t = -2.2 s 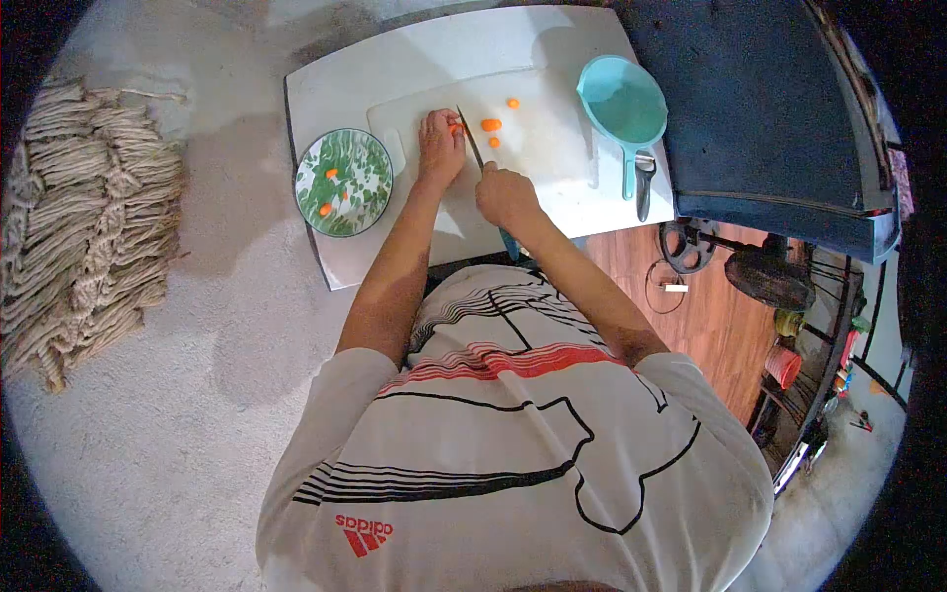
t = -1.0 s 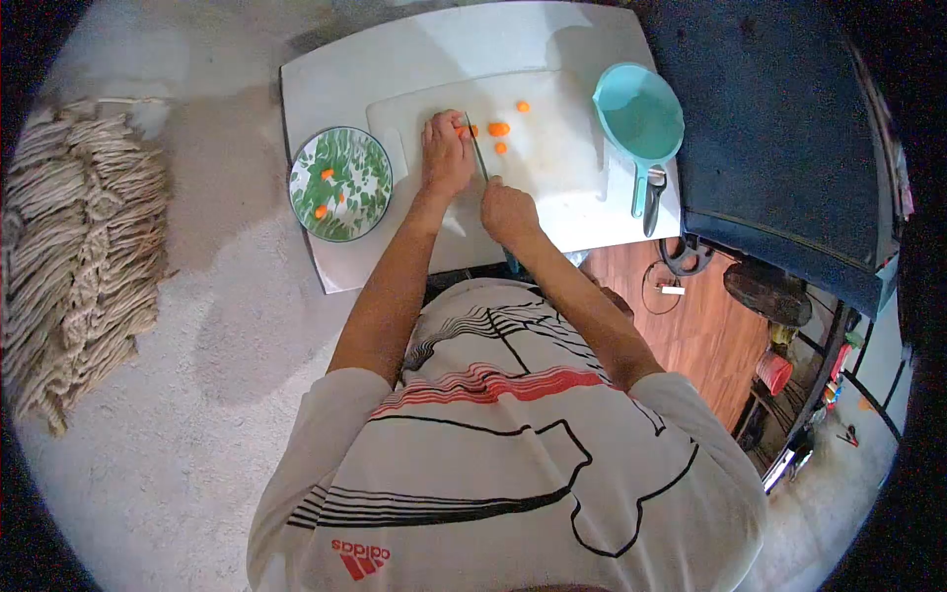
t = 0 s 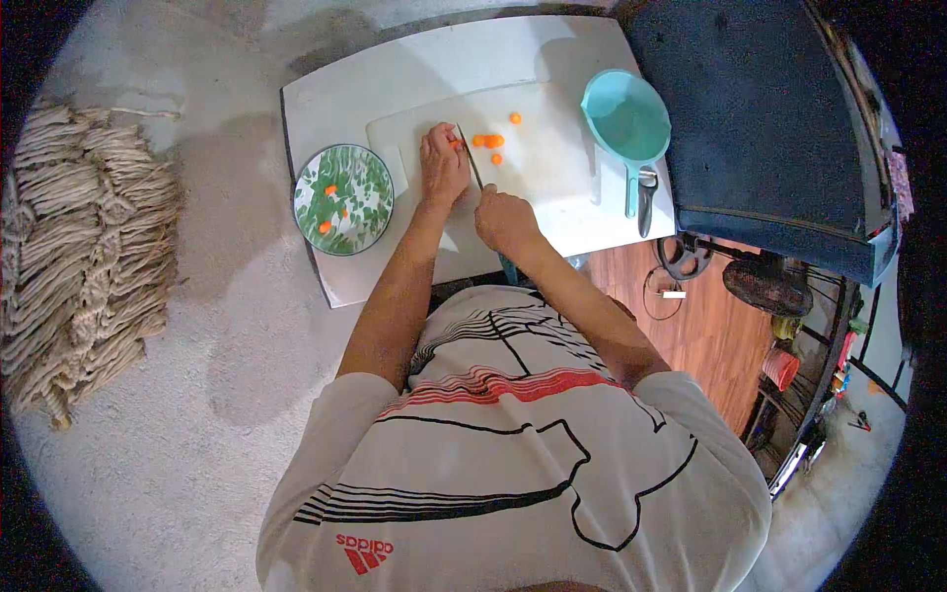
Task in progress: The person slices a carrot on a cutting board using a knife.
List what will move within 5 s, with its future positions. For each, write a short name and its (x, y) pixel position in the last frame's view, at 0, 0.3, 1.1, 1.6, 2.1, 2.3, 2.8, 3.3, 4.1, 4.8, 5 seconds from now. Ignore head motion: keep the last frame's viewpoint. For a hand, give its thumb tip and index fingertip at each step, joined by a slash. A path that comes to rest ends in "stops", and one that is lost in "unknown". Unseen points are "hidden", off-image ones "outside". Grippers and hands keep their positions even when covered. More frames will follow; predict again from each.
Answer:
kitchen knife with blue handle: (478, 178) (476, 177) (482, 179) (478, 179) (477, 180) (482, 178) (555, 157) (529, 162) (499, 182) (512, 187) (495, 163)
peeled carrot: (454, 145) (456, 145) (456, 143) (454, 143) (454, 143) (452, 142) (428, 168) (443, 185) stops
left hand: (459, 147)/(451, 123) (460, 146)/(450, 122) (457, 147)/(451, 127) (459, 144)/(449, 121) (457, 144)/(448, 123) (458, 147)/(454, 131) (441, 169)/(428, 154) (462, 196)/(445, 158) (455, 197)/(441, 171) (454, 200)/(440, 169) (459, 207)/(447, 173)
right hand: (483, 206)/(495, 201) (483, 205)/(491, 200) (488, 203)/(499, 200) (489, 207)/(495, 202) (482, 203)/(490, 202) (486, 199)/(495, 199) (556, 178)/(563, 166) (545, 191)/(546, 179) (518, 207)/(521, 194) (524, 214)/(528, 198) (509, 186)/(515, 175)

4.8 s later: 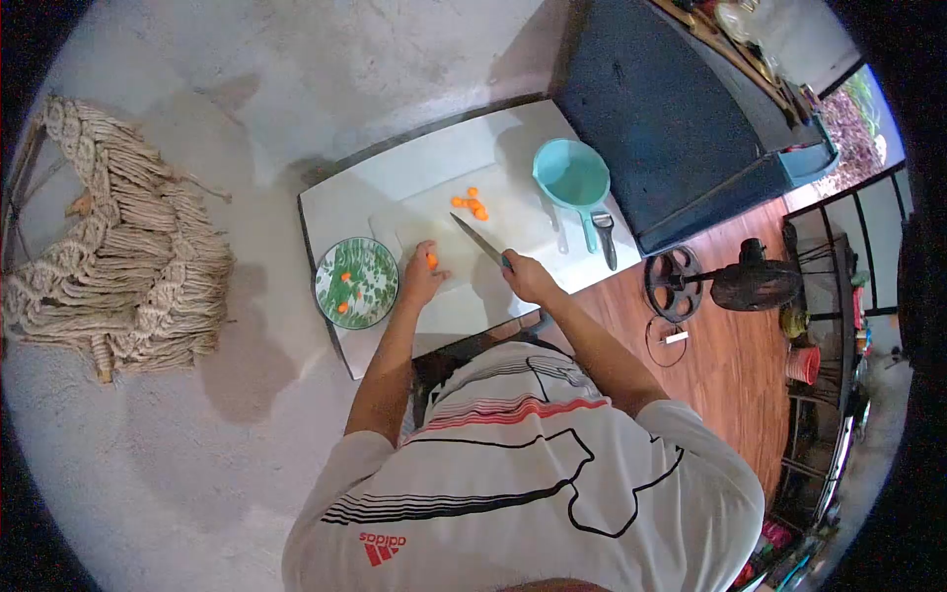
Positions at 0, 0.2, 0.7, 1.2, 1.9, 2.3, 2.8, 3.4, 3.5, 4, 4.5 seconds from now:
kitchen knife with blue handle: (490, 250) (475, 236) (498, 251) (491, 258) (479, 238) (488, 245) (499, 267) (474, 260) (473, 259) (466, 263) (463, 263)
peeled carrot: (431, 259) (432, 262) (433, 249) (351, 243) (360, 231) (367, 227) (452, 237) (456, 243) stops
left hand: (447, 272)/(432, 248) (452, 275)/(438, 249) (438, 257)/(433, 242) (364, 253)/(363, 235) (370, 245)/(365, 238) (371, 231)/(368, 228) (457, 240)/(455, 230) (457, 246)/(458, 239) stops
right hand: (503, 270)/(505, 258) (489, 252)/(492, 243) (500, 269)/(504, 272) (493, 282)/(505, 276) (478, 265)/(490, 257) (482, 270)/(495, 260) (498, 291)/(506, 290) (470, 283)/(482, 281) (471, 285)/(481, 282) (464, 291)/(475, 288) (460, 296)/(470, 291)

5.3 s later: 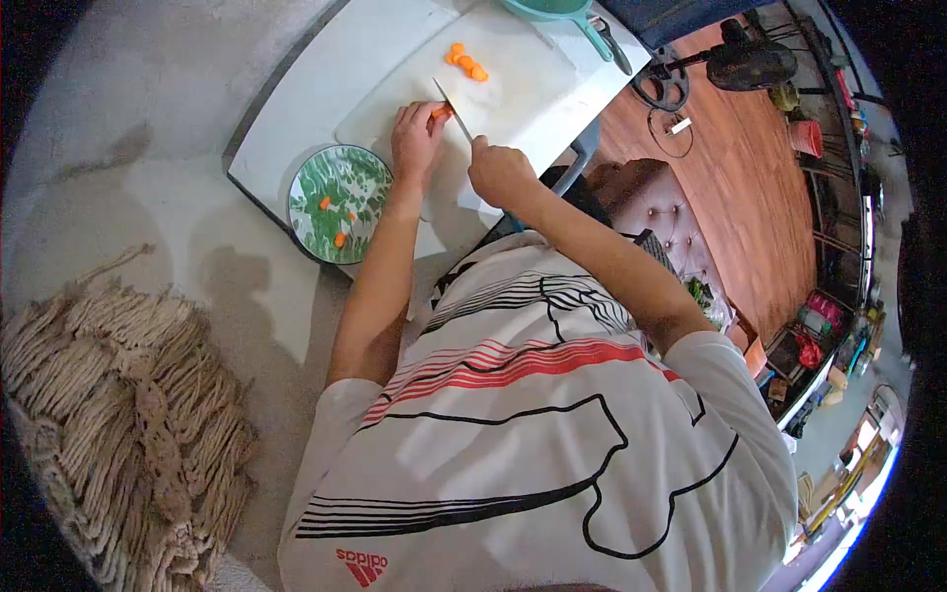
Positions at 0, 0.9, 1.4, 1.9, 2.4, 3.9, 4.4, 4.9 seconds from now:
kitchen knife with blue handle: (463, 129) (521, 84) (487, 59) (478, 120) (476, 122) (460, 127) (462, 129) (472, 111)
round carrot slice: hidden (521, 120) (491, 80) (495, 71) stops
right hand: (482, 165)/(488, 156) (519, 114)/(532, 107) (496, 85)/(507, 77) (492, 146)/(501, 140) (489, 149)/(499, 144) (475, 159)/(483, 152) (478, 163)/(485, 154) (487, 133)/(496, 126)

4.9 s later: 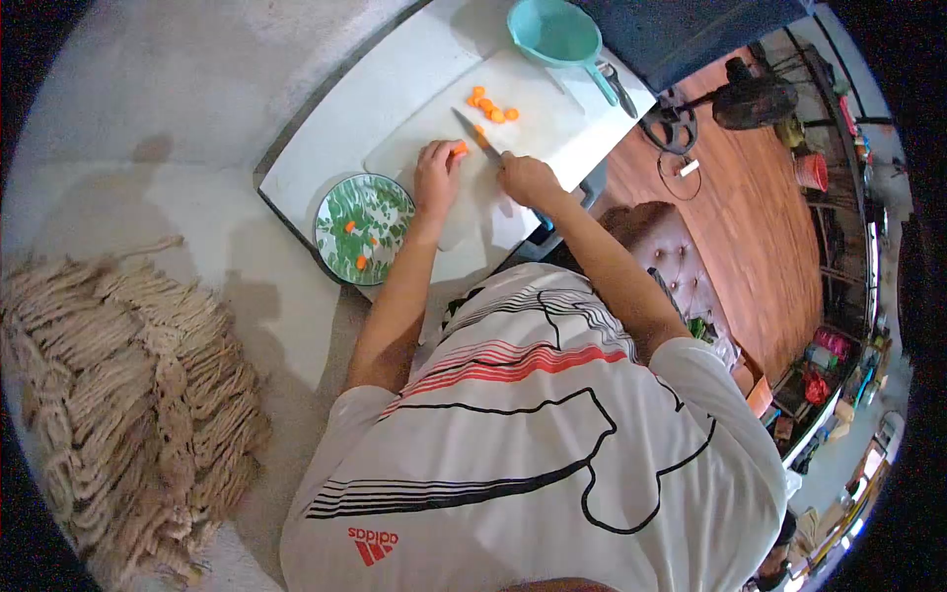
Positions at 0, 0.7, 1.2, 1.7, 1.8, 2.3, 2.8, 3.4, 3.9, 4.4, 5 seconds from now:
kitchen knife with blue handle: (490, 151) (485, 166) (481, 165) (479, 166) (479, 166) (480, 166) (480, 169) (483, 166) (480, 167) (478, 167) (496, 150)
right hand: (503, 171)/(511, 165) (499, 194)/(507, 192) (496, 195)/(503, 190) (493, 201)/(499, 193) (492, 201)/(497, 192) (492, 197)/(499, 193) (495, 203)/(501, 194) (499, 195)/(505, 192) (495, 196)/(502, 192) (492, 195)/(499, 195) (504, 174)/(514, 171)

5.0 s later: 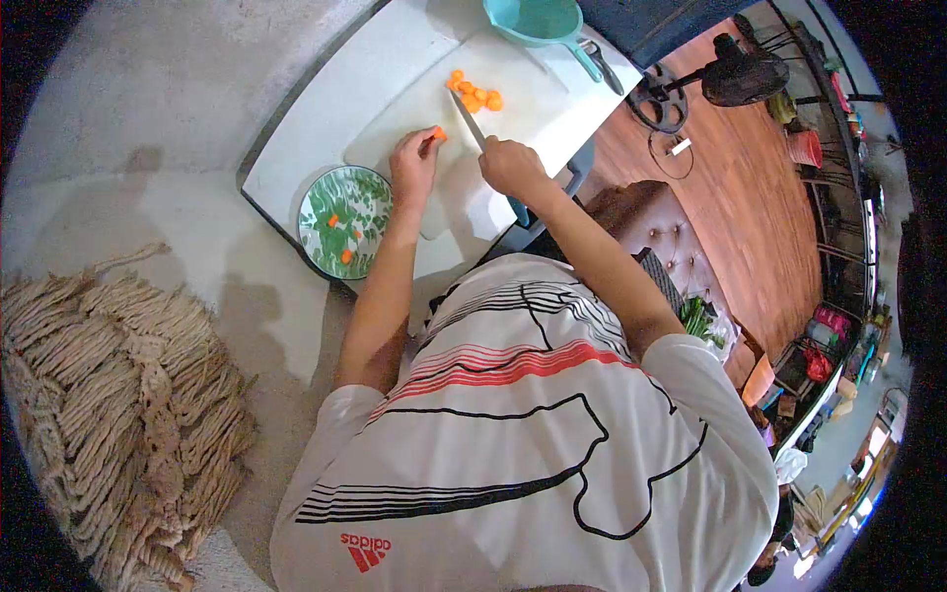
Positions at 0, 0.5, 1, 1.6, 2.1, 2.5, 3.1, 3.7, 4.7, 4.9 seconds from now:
kitchen knife with blue handle: (476, 133) (461, 151) (459, 150) (456, 150) (474, 135) (461, 149) (456, 149) (454, 147) (464, 139) (476, 124)
right hand: (487, 157)/(497, 154) (474, 176)/(485, 171) (475, 181)/(483, 177) (475, 179)/(481, 174) (488, 158)/(493, 157) (480, 172)/(487, 170) (475, 177)/(482, 175) (471, 176)/(479, 171) (479, 163)/(485, 158) (487, 147)/(495, 144)

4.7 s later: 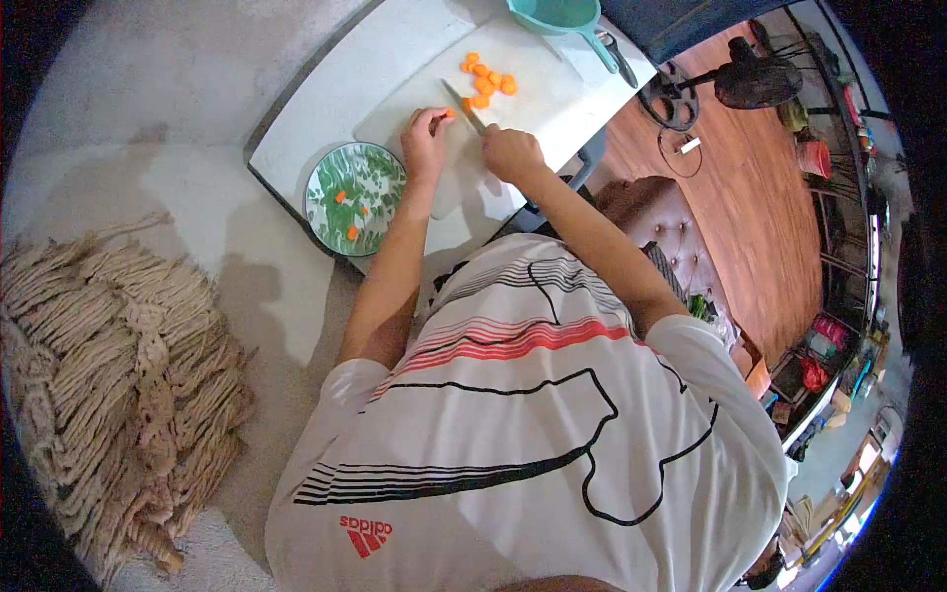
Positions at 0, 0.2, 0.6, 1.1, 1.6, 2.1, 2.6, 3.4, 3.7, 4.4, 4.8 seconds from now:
kitchen knife with blue handle: (476, 121) (490, 107) (491, 121) (505, 119) (512, 131) (498, 124) (468, 117) stops
right hand: (490, 145)/(497, 141) (500, 129)/(507, 127) (504, 141)/(510, 142) (527, 134)/(532, 133) (531, 151)/(535, 150) (512, 149)/(522, 141) (486, 143)/(491, 134) (488, 147)/(492, 136) stops

